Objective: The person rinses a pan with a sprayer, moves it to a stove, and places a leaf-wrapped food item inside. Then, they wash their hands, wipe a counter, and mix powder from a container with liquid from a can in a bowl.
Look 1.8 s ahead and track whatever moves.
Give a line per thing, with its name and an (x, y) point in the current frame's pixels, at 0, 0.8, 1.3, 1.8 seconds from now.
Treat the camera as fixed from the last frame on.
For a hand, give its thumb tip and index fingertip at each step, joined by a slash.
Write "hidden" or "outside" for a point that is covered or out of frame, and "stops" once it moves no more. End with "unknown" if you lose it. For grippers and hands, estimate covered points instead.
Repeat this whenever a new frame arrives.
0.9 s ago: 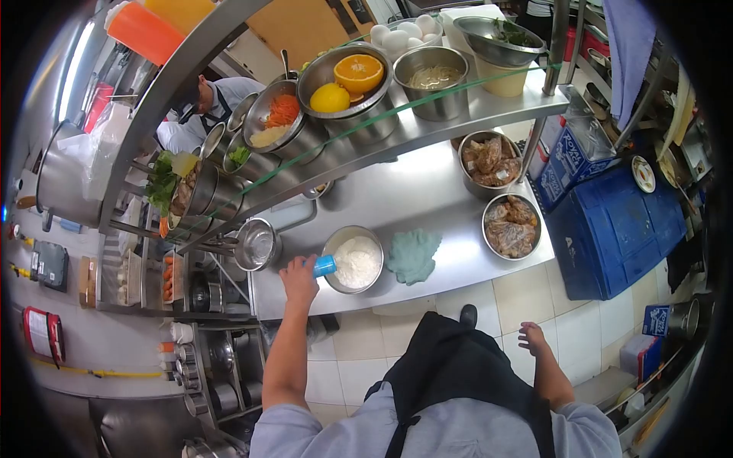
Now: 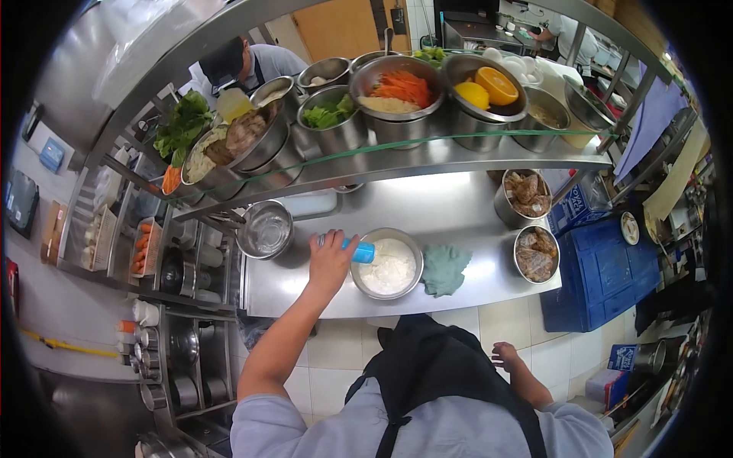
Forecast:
blue drink can: (359, 251) (345, 245) (335, 273) (223, 319)
left hand: (345, 252)/(356, 237) (335, 247)/(347, 234) (333, 283)/(329, 272) (227, 326)/(221, 321)
right hand: (496, 347)/(493, 345) (459, 338)/(457, 333) (449, 341)/(448, 340) (331, 336)/(334, 331)

